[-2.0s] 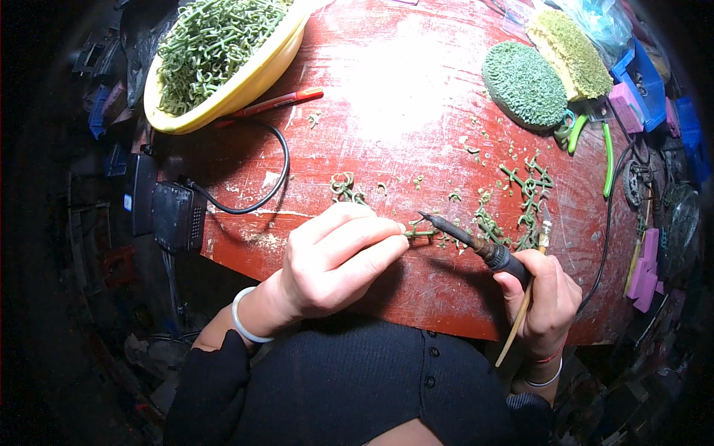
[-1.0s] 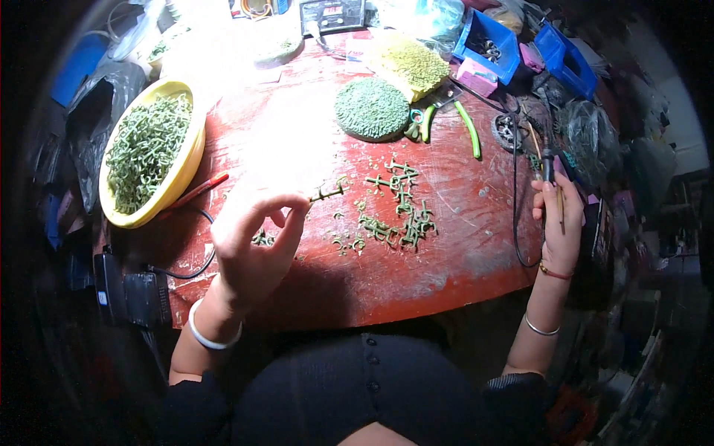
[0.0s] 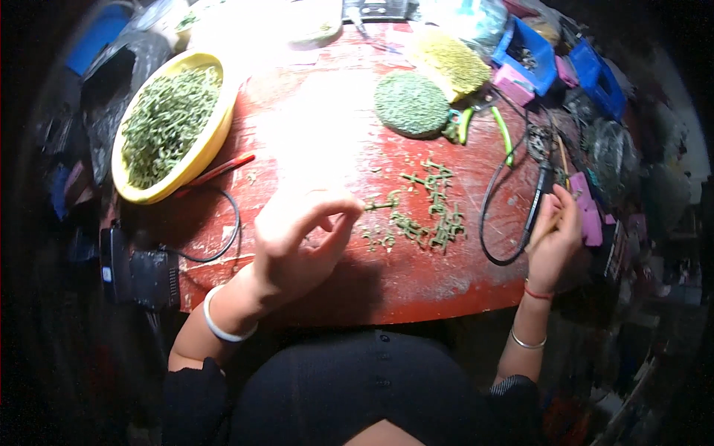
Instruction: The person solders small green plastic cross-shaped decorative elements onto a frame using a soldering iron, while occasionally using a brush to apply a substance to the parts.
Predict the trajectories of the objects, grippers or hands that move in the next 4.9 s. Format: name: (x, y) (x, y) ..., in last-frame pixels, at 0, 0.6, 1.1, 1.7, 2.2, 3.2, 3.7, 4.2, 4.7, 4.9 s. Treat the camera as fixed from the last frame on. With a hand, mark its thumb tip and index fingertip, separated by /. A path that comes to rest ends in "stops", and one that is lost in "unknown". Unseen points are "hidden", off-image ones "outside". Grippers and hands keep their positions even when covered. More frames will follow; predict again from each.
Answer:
wooden-handled craft knife: (552, 221) (475, 208) (476, 230) (487, 223) (471, 240) (453, 245) (460, 239) (459, 244) (451, 252) (449, 252)
left hand: (344, 208)/(351, 205) (343, 208)/(348, 209) (348, 215)/(348, 217) (348, 224)/(346, 217) (347, 207)/(330, 195) stops
right hand: (548, 196)/(555, 189) (463, 191)/(448, 165) (433, 221)/(430, 208) (441, 213)/(439, 204) (427, 230)/(422, 217) (415, 235)/(409, 216) (422, 234)/(414, 217) (420, 240)/(411, 222) (408, 246)/(405, 224) (405, 249)/(402, 225)

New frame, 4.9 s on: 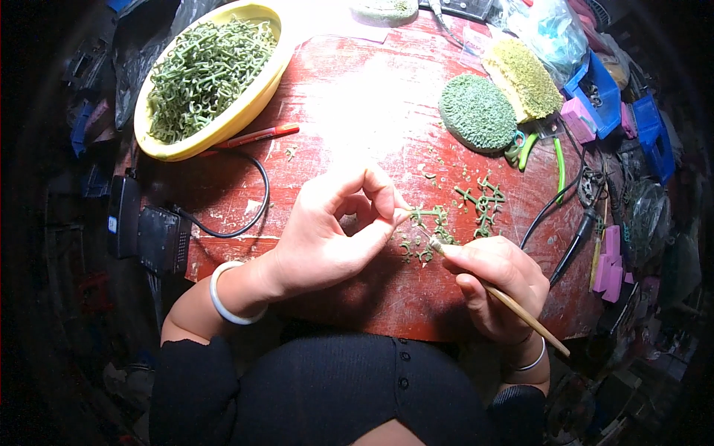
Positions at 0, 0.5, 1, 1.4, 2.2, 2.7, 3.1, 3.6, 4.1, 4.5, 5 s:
wooden-handled craft knife: (492, 290) (487, 293) (527, 249) (491, 253) (483, 263) (476, 265) (516, 284) (525, 288) (486, 249) stops
small green branched piece: (427, 213) (428, 214) (429, 217) (436, 233) (426, 242) (430, 246) (429, 242) (424, 236) (353, 215) (317, 185) hidden
left hand: (392, 219)/(390, 209) (391, 220)/(391, 210) (391, 223)/(386, 216) (387, 235)/(402, 228) (415, 263)/(429, 219) (417, 259)/(428, 237) (419, 254)/(428, 234) (415, 247)/(425, 225) (377, 179)/(373, 198) (343, 144)/(347, 150) (338, 211)/(332, 193)
right hand: (448, 273)/(452, 250) (442, 280)/(447, 253) (498, 230)/(496, 213) (463, 237)/(469, 216) (455, 248)/(457, 236) (449, 253)/(453, 234) (478, 274)/(477, 250) (491, 274)/(490, 249) (463, 240)/(470, 224) stops

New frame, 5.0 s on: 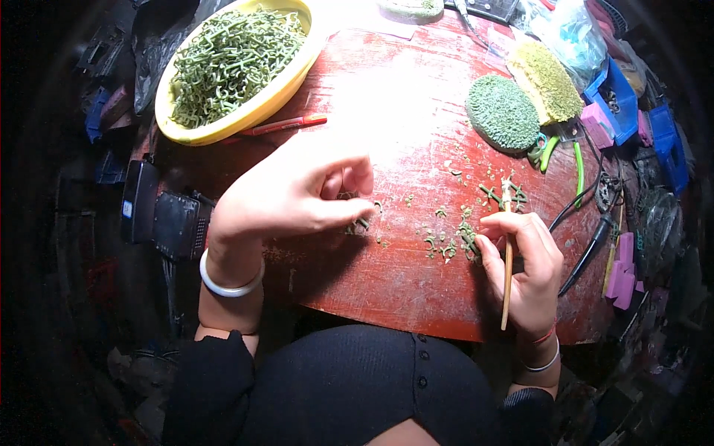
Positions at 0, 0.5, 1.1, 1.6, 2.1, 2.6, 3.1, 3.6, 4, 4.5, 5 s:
wooden-handled craft knife: (509, 248) (504, 253) (499, 254) (509, 253) (517, 251) (514, 248) (515, 249) (508, 250) (506, 249) (514, 247) (469, 282)
small green branched piece: hidden (466, 231) (456, 239) (459, 238) (456, 235) (451, 220) (449, 221) (444, 224) (441, 226) (445, 231) (419, 176)
small green branched piece: hidden (471, 239) (466, 246) (471, 244) (474, 243) (469, 232) (471, 235) (465, 235) (462, 235) (471, 236) (424, 273)
left hand: (365, 203)/(361, 185) (392, 215)/(386, 201) (438, 237)/(443, 217) (441, 230)/(451, 227) (442, 251)/(458, 227) (440, 257)/(459, 216) (440, 256)/(458, 222) (437, 253)/(452, 226) (437, 261)/(445, 229) (436, 259)/(445, 229) (429, 205)/(432, 169)
right hand: (483, 241)/(493, 222) (478, 246)/(486, 227) (473, 247)/(478, 234) (482, 243)/(487, 230) (484, 242)/(485, 230) (478, 241)/(479, 231) (478, 244)/(479, 234) (473, 244)/(476, 229) (472, 243)/(476, 226) (479, 239)/(482, 225) (448, 281)/(455, 274)

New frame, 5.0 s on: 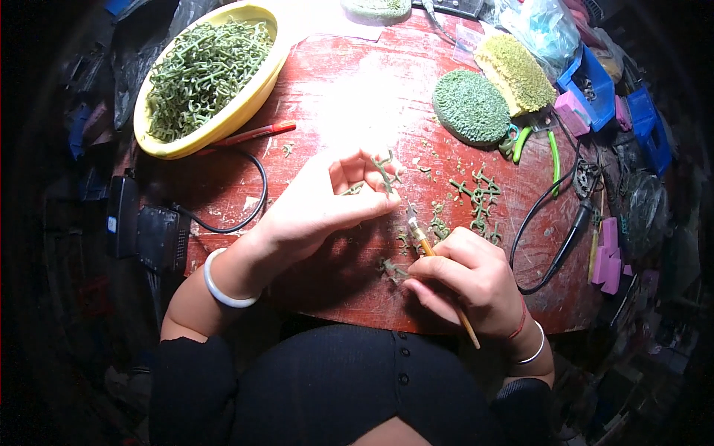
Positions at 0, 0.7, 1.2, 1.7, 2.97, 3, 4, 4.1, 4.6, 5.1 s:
wooden-handled craft knife: (443, 277) (509, 271) (509, 266) (505, 272) (509, 267) (514, 266) (497, 266) (473, 256) (482, 253) (518, 255)
small green branched piece: (385, 175) (405, 204) (410, 221) (411, 230) (410, 240) (409, 240) (414, 244) (417, 249) (427, 246) (428, 222)
left hand: (396, 203)/(398, 167) (404, 239)/(413, 205) (405, 255)/(421, 218) (408, 266)/(431, 226) (407, 274)/(432, 230) (406, 275)/(432, 231) (407, 271)/(418, 247) (407, 271)/(419, 250) (411, 266)/(422, 248) (410, 243)/(424, 218)
right hand: (422, 277)/(428, 269) (458, 255)/(469, 234) (456, 259)/(476, 232) (455, 261)/(475, 231) (453, 266)/(471, 241) (455, 262)/(475, 237) (452, 251)/(464, 230) (443, 248)/(452, 225) (450, 246)/(454, 220) (485, 241)/(483, 217)

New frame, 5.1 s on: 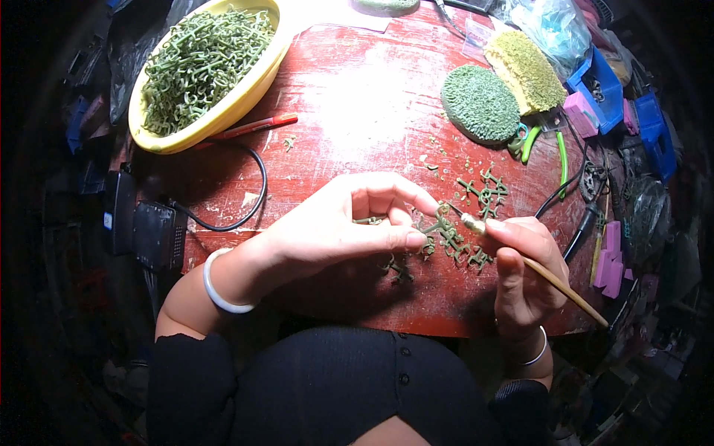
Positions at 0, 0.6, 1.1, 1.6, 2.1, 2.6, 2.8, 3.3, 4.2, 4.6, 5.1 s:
wooden-handled craft knife: (527, 262) (521, 267) (514, 273) (503, 282) (515, 278) (485, 306) (484, 305) (481, 306) (502, 293) stops
small green branched piece: (435, 223) (434, 224) (432, 225) (428, 235) (429, 234) (430, 231) (429, 231) (428, 230) (424, 208) stops
left hand: (416, 245)/(431, 218) (413, 245)/(428, 214) (412, 246)/(427, 215) (416, 251)/(427, 230) (414, 248)/(423, 229) (414, 245)/(423, 224) (415, 246)/(422, 224) (414, 246)/(420, 226) (410, 233)/(420, 218) (409, 232)/(419, 216) (408, 233)/(417, 209)
right hand: (494, 246)/(493, 221) (486, 249)/(486, 229) (477, 257)/(481, 236) (464, 265)/(465, 248) (473, 261)/(473, 246) (445, 282)/(450, 263) (445, 280)/(449, 261) (442, 282)/(449, 261) (462, 268)/(469, 248) (461, 271)/(472, 248) (470, 266)/(481, 240)

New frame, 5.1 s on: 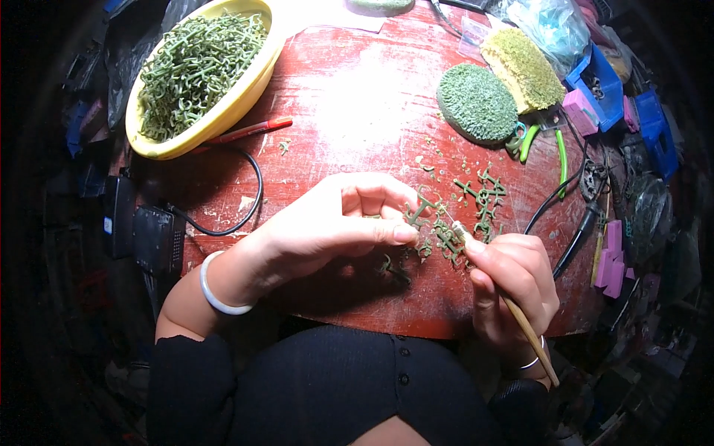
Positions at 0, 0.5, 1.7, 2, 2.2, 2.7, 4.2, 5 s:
wooden-handled craft knife: (502, 293) (447, 274) (488, 256) (498, 252) (490, 251) (486, 256) (504, 288) (498, 276)
small green branched piece: (394, 270) (394, 270) (424, 249) (426, 243) (432, 238) (421, 239) (410, 224) (418, 234)
left hand: (405, 235)/(414, 211) (391, 182)/(372, 201) (414, 260)/(426, 244) (414, 257)/(423, 240) (416, 254)/(425, 233) (416, 262)/(432, 226) (410, 240)/(419, 228) (412, 248)/(422, 236)
right hand: (468, 269)/(478, 242) (423, 274)/(427, 258) (449, 264)/(460, 243) (458, 254)/(470, 235) (452, 253)/(465, 237) (450, 254)/(465, 239) (480, 291)/(468, 253) (461, 255)/(465, 230)

